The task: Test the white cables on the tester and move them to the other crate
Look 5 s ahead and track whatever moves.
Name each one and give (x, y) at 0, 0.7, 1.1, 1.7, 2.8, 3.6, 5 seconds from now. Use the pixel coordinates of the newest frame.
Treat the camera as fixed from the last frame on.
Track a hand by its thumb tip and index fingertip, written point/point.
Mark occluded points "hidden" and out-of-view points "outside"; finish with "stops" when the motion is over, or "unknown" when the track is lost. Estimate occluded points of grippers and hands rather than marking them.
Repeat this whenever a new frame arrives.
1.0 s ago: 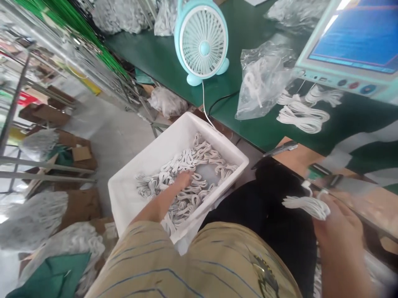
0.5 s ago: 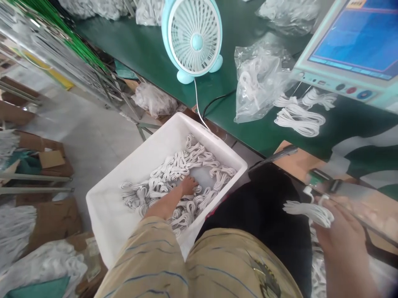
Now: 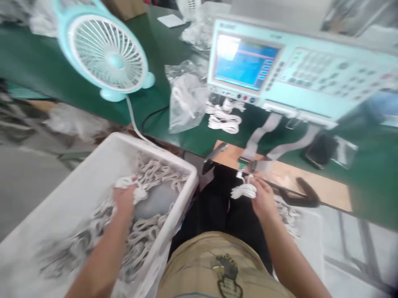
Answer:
bunch of coiled white cables: (179, 205) (239, 190) (246, 214) (251, 219) (246, 200) (249, 195) (245, 191)
right hand: (251, 179)/(249, 178) (255, 180)/(253, 184) (287, 225)/(289, 230) (261, 213)/(258, 213) (255, 181)/(252, 184) stops

